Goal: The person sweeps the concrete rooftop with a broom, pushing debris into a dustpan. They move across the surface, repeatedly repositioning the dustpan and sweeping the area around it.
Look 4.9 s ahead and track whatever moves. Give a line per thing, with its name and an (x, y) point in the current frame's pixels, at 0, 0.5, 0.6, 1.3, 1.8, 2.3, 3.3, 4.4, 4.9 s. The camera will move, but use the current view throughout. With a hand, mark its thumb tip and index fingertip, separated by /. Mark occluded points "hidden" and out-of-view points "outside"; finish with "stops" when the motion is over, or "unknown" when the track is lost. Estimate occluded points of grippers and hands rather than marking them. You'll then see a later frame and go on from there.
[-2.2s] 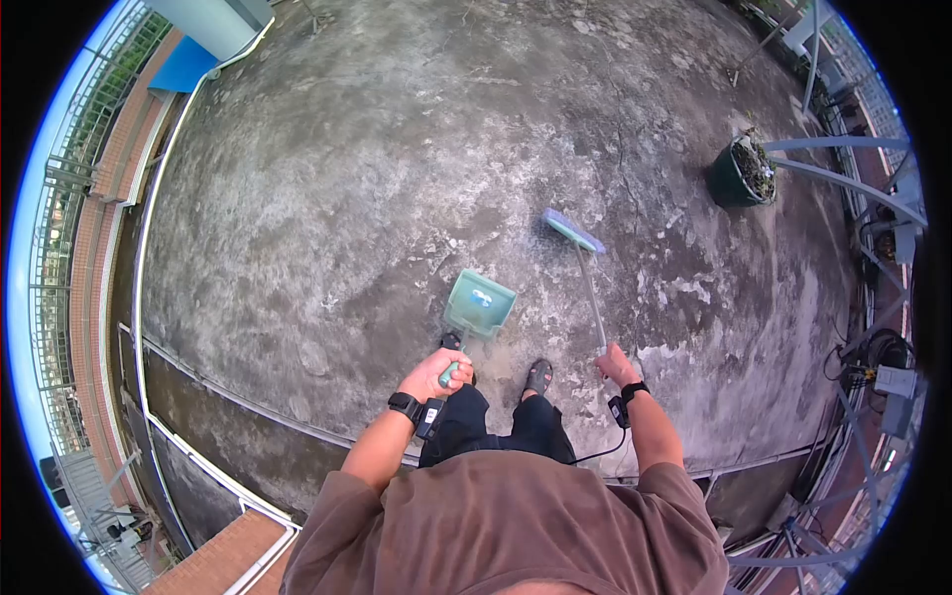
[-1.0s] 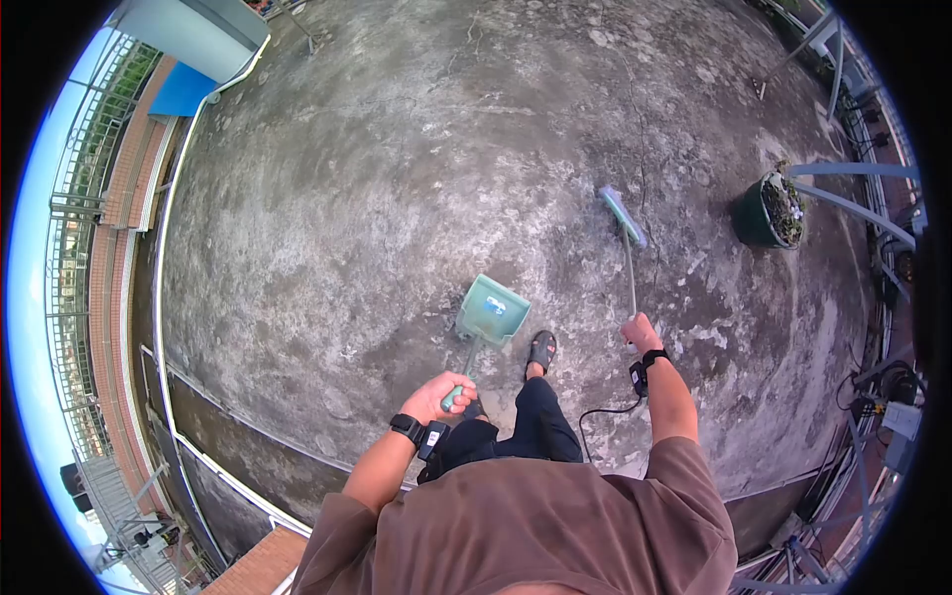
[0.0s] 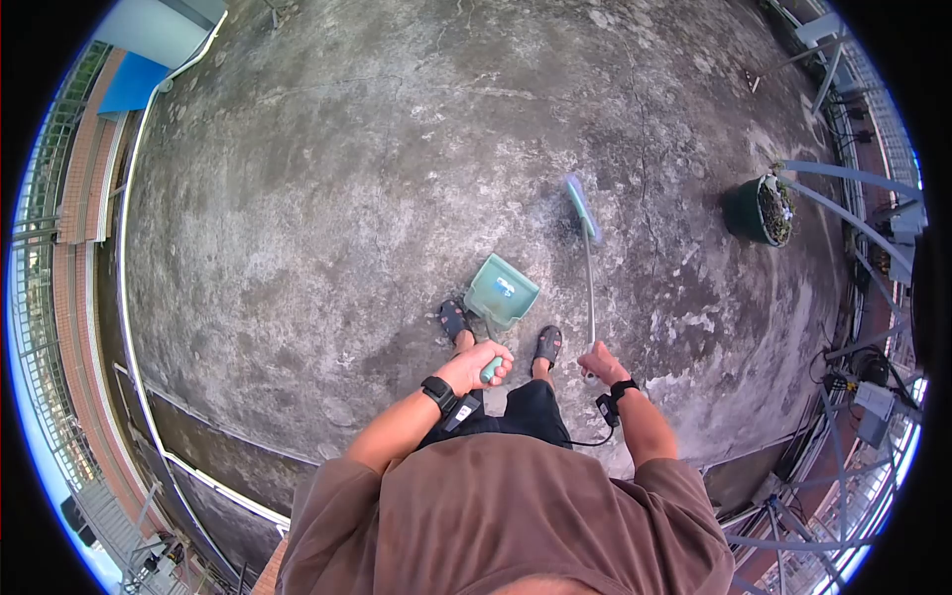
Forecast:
green long-handled dustpan: (501, 292) (464, 282) (469, 271) (549, 156) (533, 150) (543, 157) (679, 239) (728, 378) (727, 386)
broom with purple bristles: (589, 268) (518, 299) (535, 279) (624, 150) (551, 219) (596, 242) (631, 289) (699, 435) (667, 400)
left hand: (510, 357)/(504, 359) (488, 331)/(479, 329) (475, 321)/(466, 322) (508, 213)/(499, 213) (484, 178)/(475, 176) (493, 185)/(486, 180) (644, 222)/(644, 215) (713, 358)/(716, 352) (719, 366)/(723, 362)
right hand: (580, 364)/(587, 363) (571, 405)/(579, 403) (580, 379)/(587, 375) (618, 207)/(620, 210) (555, 322)/(556, 321) (567, 328)/(571, 330) (589, 366)/(586, 367) (666, 434)/(665, 437) (620, 449)/(615, 448)

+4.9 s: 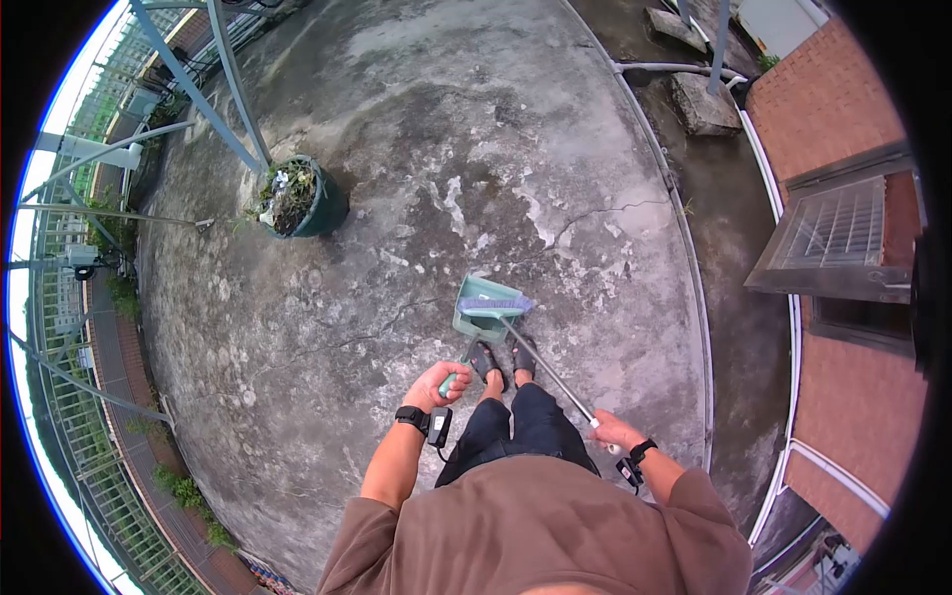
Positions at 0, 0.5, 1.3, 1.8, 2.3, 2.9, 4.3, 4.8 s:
green long-handled dustpan: (486, 312) (456, 310) (523, 239) (592, 167) (586, 163) (577, 162) (605, 89) (604, 99)
broom with purple bristles: (537, 356) (557, 280) (615, 202) (637, 190) (652, 204) (632, 228) (650, 138) (661, 93)
left hand: (465, 367)/(458, 371) (466, 367)/(459, 371) (507, 318)/(498, 321) (585, 219)/(580, 218) (586, 220)/(579, 219) (605, 211)/(600, 210) (628, 126)/(625, 127) (638, 138)/(636, 140)
right hand: (591, 433)/(595, 425) (571, 359)/(579, 353) (654, 278)/(658, 273) (661, 268)/(661, 265) (700, 277)/(702, 273) (659, 307)/(662, 307) (729, 171)/(726, 170) (703, 148)/(706, 146)

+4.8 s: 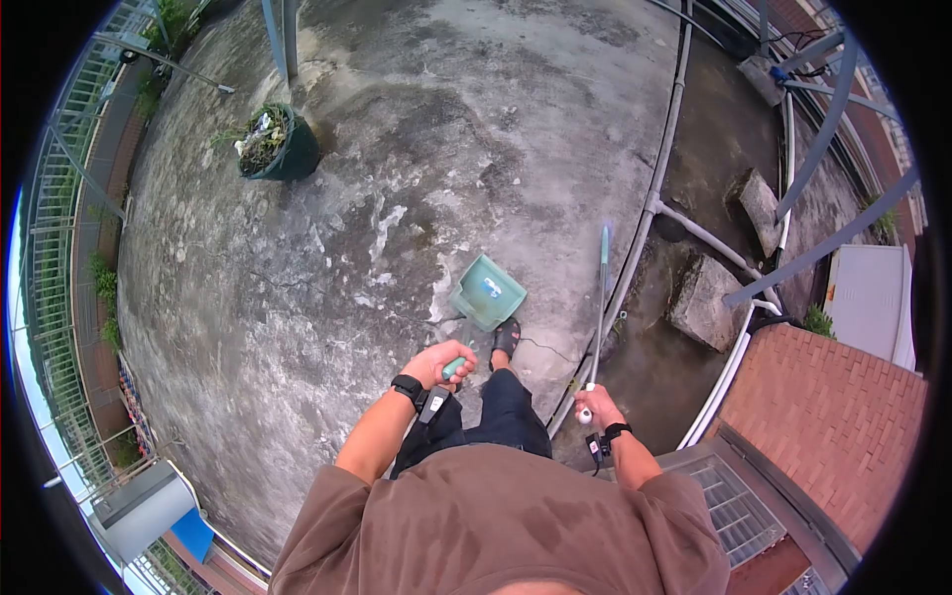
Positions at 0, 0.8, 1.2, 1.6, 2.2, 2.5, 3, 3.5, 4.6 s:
green long-handled dustpan: (488, 293) (344, 343) (289, 347) (278, 297) (271, 310) (255, 321) (246, 353) (219, 322) (187, 293)
broom with purple bristles: (601, 309) (386, 321) (331, 261) (312, 191) (312, 259) (271, 227) (307, 310) (225, 245) (195, 238)
left hand: (472, 360)/(464, 362) (368, 386)/(362, 391) (322, 378)/(319, 385) (303, 338)/(301, 346) (298, 338)/(297, 344) (282, 347)/(282, 356) (265, 350)/(265, 358) (240, 342)/(239, 350) (198, 303)/(199, 309)
right hand: (573, 398)/(579, 398) (467, 411)/(472, 408) (387, 294)/(392, 290) (360, 226)/(365, 225) (371, 247)/(377, 240) (315, 234)/(318, 227) (348, 305)/(353, 294) (248, 232)/(258, 226) (212, 226)/(219, 221)

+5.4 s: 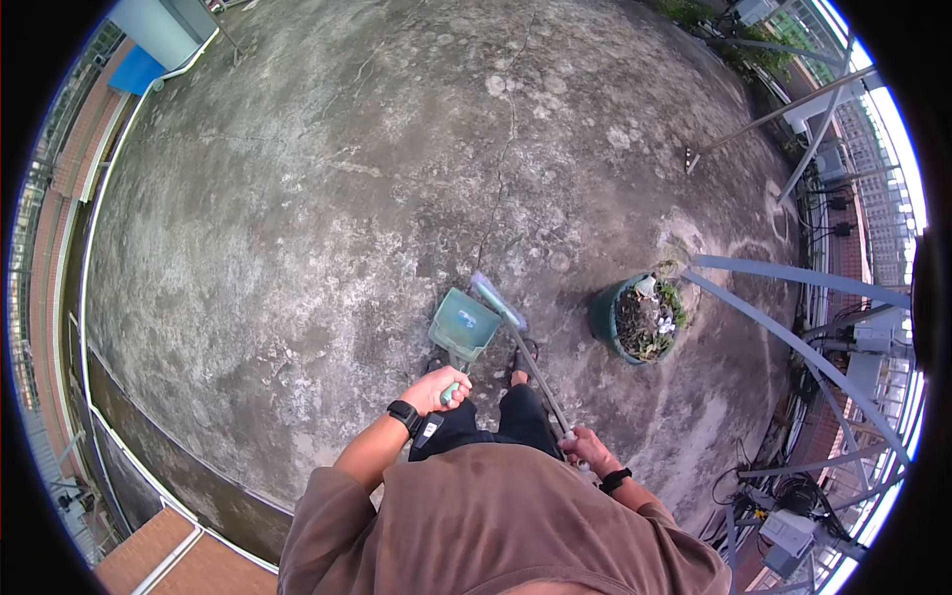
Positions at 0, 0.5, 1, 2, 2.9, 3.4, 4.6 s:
green long-handled dustpan: (464, 326) (554, 259) (575, 231) (568, 193) (603, 145) (650, 144) (586, 98)
broom with purple bristles: (531, 361) (638, 207) (582, 291) (564, 251) (666, 194) (696, 179) (630, 131)
left hand: (470, 383)/(459, 383) (532, 329)/(525, 331) (561, 285)/(552, 284) (557, 232)/(551, 226) (594, 190)/(586, 189) (637, 173)/(634, 176) (601, 139)/(601, 139)
right hand: (563, 443)/(567, 444) (643, 260)/(643, 262) (620, 372)/(619, 365) (568, 336)/(572, 338) (669, 254)/(671, 257) (687, 216)/(688, 220) (635, 179)/(638, 179)

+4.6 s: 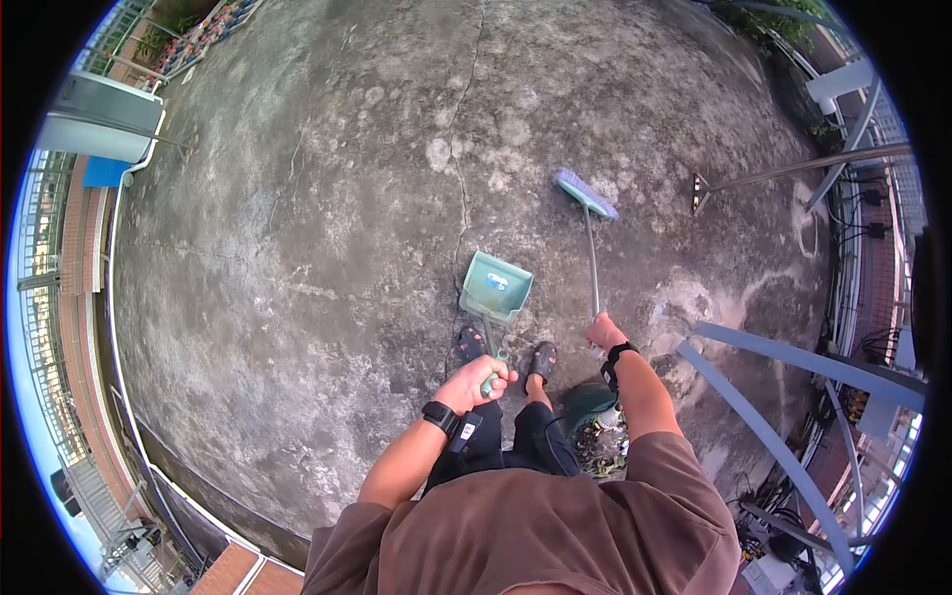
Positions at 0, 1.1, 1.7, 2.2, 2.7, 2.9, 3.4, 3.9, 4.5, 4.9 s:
green long-handled dustpan: (495, 287) (495, 234) (475, 261) (396, 357) (290, 349) (270, 332) (266, 334) (231, 355) (249, 348) (237, 362)
broom with purple bristles: (592, 253) (549, 144) (556, 288) (496, 314) (386, 218) (376, 180) (377, 223) (293, 358) (343, 273) (305, 365)
left hand: (503, 375)/(506, 372) (513, 319)/(518, 318) (510, 326)/(515, 326) (441, 391)/(444, 390) (349, 405)/(353, 404) (313, 405)/(315, 404) (280, 401)/(284, 393) (249, 394)/(251, 397) (265, 388)/(263, 394) (254, 392)/(250, 398)
right hand: (589, 337)/(595, 330) (592, 212)/(594, 206) (648, 346)/(652, 342) (599, 365)/(605, 363) (448, 243)/(458, 252) (418, 204)/(426, 217) (396, 273)/(398, 286) (325, 405)/(333, 412) (370, 346)/(381, 340) (344, 434)/(348, 431)

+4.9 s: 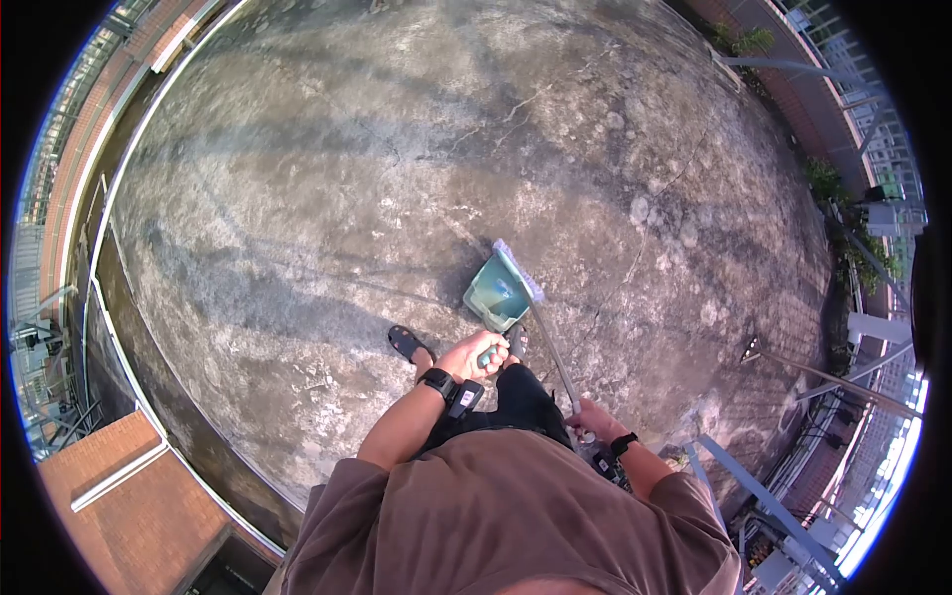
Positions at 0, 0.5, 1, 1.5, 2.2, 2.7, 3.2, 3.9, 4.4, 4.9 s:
green long-handled dustpan: (498, 295) (363, 277) (327, 271) (325, 240) (345, 175) (299, 132) (267, 121) (291, 74) (317, 66) (284, 64)
broom with purple bristles: (546, 336) (487, 238) (408, 308) (427, 171) (410, 228) (429, 108) (325, 166) (414, 45) (399, 92) (327, 92)
left hand: (505, 342)/(497, 347) (377, 337)/(368, 341) (344, 307)/(334, 312) (326, 299)/(315, 303) (320, 227)/(311, 231) (290, 177)/(283, 180) (271, 140)/(266, 142) (269, 113)/(261, 116) (271, 96)/(263, 97) (255, 92)/(250, 93)
right hand: (570, 424)/(577, 422) (510, 327)/(518, 328) (446, 397)/(453, 391) (465, 239)/(472, 236) (471, 297)/(476, 293) (425, 166)/(430, 166) (329, 231)/(338, 231) (412, 83)/(416, 88) (370, 153)/(381, 154) (302, 139)/(308, 143)

